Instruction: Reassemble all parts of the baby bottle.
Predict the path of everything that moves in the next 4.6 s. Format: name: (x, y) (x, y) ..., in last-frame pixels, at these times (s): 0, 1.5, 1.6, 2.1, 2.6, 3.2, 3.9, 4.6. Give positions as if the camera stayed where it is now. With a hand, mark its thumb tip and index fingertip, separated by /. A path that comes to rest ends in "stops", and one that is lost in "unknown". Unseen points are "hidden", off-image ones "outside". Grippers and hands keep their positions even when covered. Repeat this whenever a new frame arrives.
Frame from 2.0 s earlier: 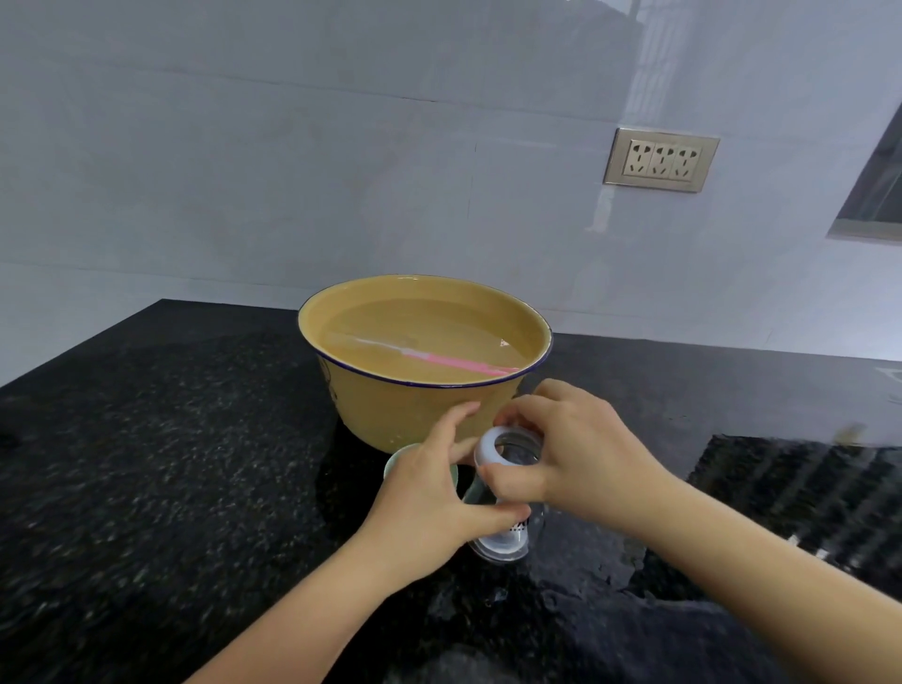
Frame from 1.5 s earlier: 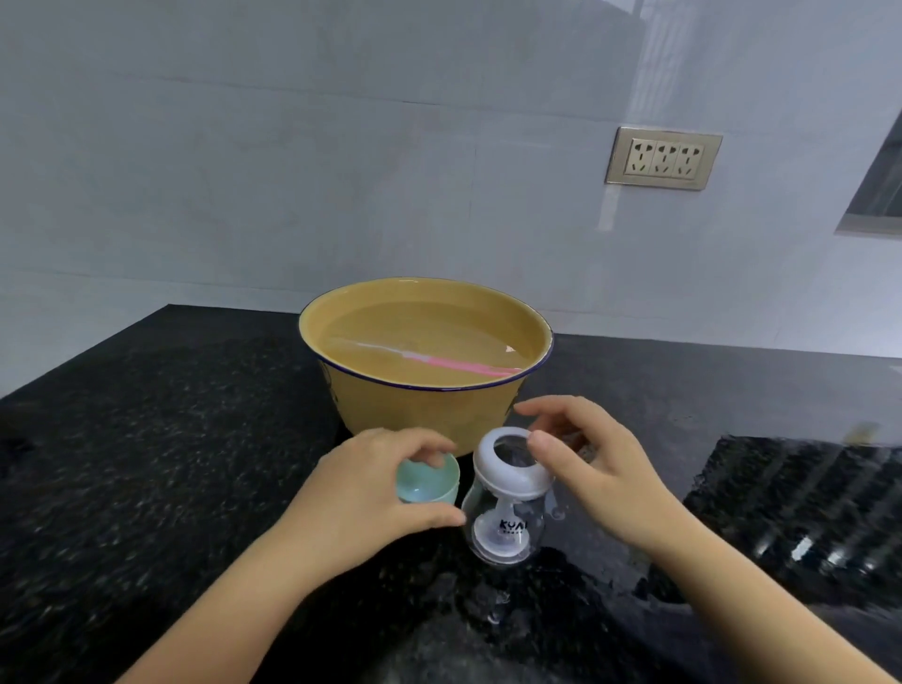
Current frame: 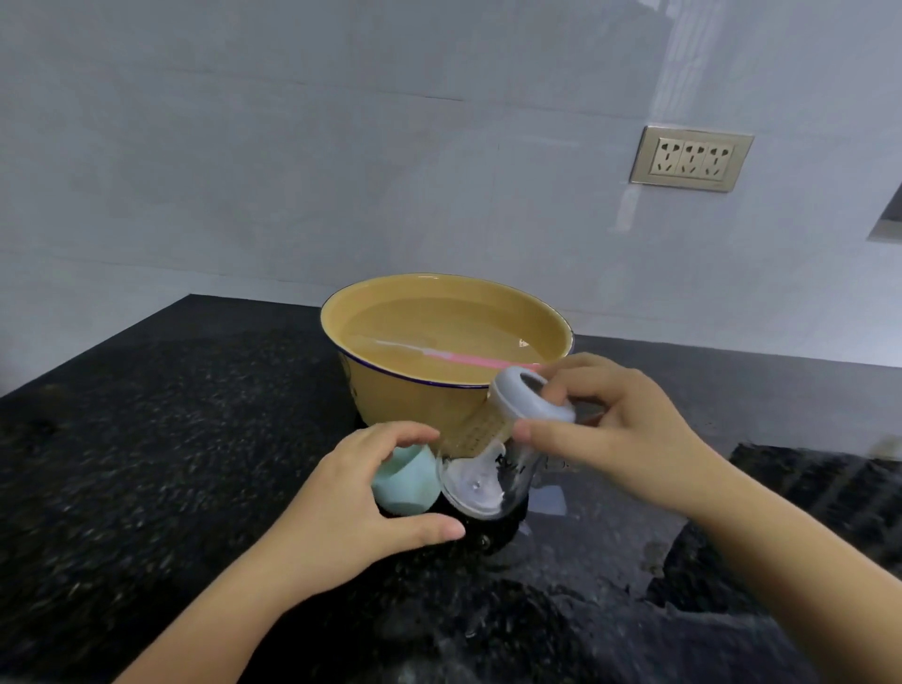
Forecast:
clear glass baby bottle: (489, 460) (469, 334) (464, 332) (479, 381) (480, 385) (445, 359) (489, 482) (454, 490)
white bottle collar ring: (531, 398) (494, 410) (493, 409) (512, 458) (508, 459) (491, 424) (517, 412) (468, 434)
translucent silicone nipple: (476, 478) (452, 306) (454, 310) (471, 362) (470, 387) (482, 416) (522, 394) (475, 414)
mint green bottle cap: (404, 478) (508, 500) stops
left hand: (467, 544)/(452, 435) (478, 291)/(460, 311) (479, 290)/(470, 318) (498, 347)/(472, 347) (501, 353)/(472, 349) (453, 329)/(444, 309) (508, 466)/(504, 410) (482, 493)/(489, 400)
right hand: (502, 437)/(545, 437) (498, 464)/(483, 411) (480, 484)/(468, 403) (458, 493)/(439, 437) (474, 490)/(435, 463) (494, 451)/(517, 435) (522, 381)/(546, 383) (504, 390)/(479, 409)

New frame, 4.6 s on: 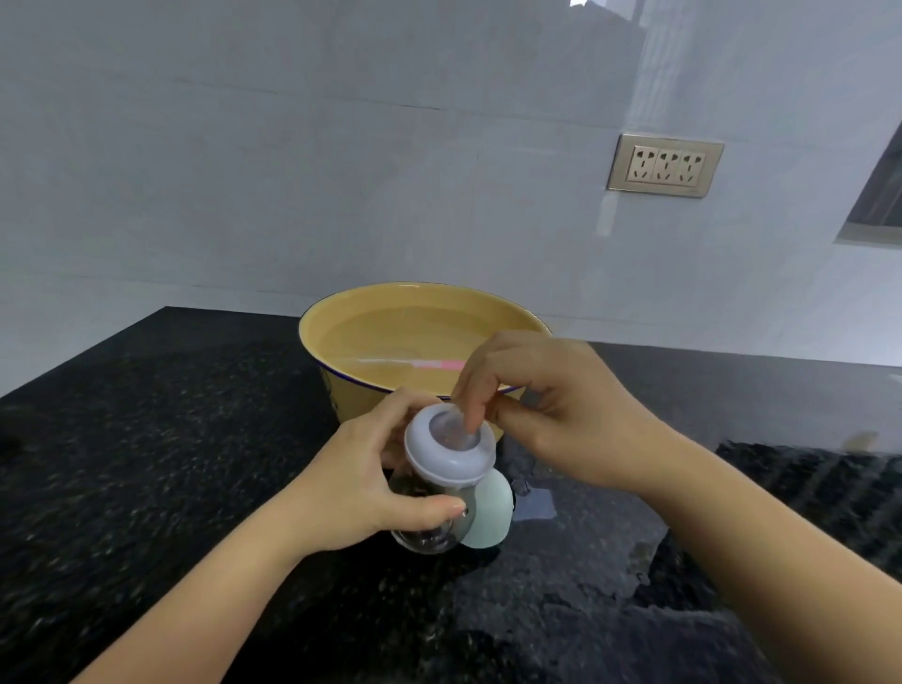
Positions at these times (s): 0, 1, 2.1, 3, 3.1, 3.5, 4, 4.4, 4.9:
clear glass baby bottle: (437, 505) (435, 514) (456, 510) (456, 510) (457, 510) (456, 511) (465, 522) stops
white bottle collar ring: (450, 447) (439, 463) (459, 455) (462, 455) (462, 456) (461, 456) (470, 483) (469, 491) (469, 492)
translucent silicone nipple: (455, 427) (442, 442) (463, 434) (464, 434) (466, 434) (465, 435) hidden hidden hidden
mint green bottle cap: (486, 509) (522, 460) (461, 357) (466, 302) (463, 305) (478, 328) (479, 438) (473, 444) (474, 447)
left hand: (464, 507)/(470, 412) (456, 513)/(443, 434) (475, 502)/(463, 427) (480, 503)/(463, 433) (482, 503)/(464, 434) (486, 508)/(463, 439) (486, 514)/(468, 441) (492, 517)/(473, 441) (491, 521)/(471, 440)
right hand: (484, 402)/(459, 423) (517, 475)/(510, 421) (444, 368)/(440, 325) (470, 322)/(432, 264) (456, 322)/(435, 248) (477, 337)/(484, 284) (500, 449)/(457, 387) (467, 443)/(450, 403) (469, 445)/(453, 403)

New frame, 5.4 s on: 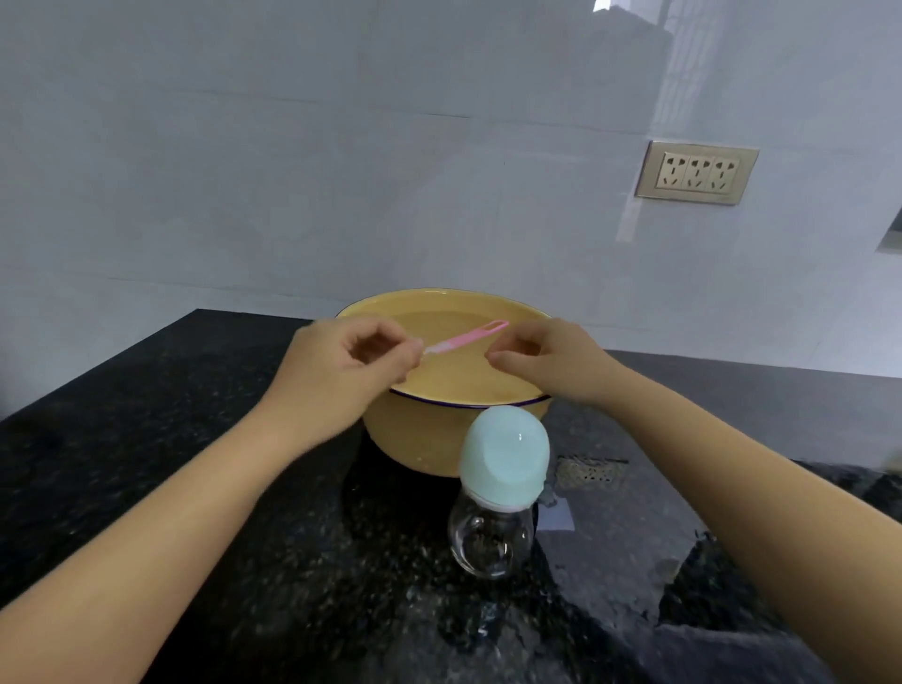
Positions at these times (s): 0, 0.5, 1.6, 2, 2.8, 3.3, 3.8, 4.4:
pink-handled sponge brush: (437, 348) (441, 346) (460, 254) (448, 254) (445, 252) (450, 235) (443, 250) (447, 241)
left hand: (424, 345)/(418, 361) (443, 356)/(430, 351) (468, 267)/(476, 274) (455, 248)/(453, 259) (453, 244)/(450, 255) (457, 226)/(454, 232) (458, 245)/(453, 255) (456, 254)/(460, 265)
right hand: (490, 356)/(489, 364) (478, 368)/(478, 374) (466, 265)/(445, 274) (448, 284)/(460, 317) (449, 269)/(436, 288) (467, 249)/(467, 300) (467, 251)/(482, 312) (472, 261)/(443, 297)

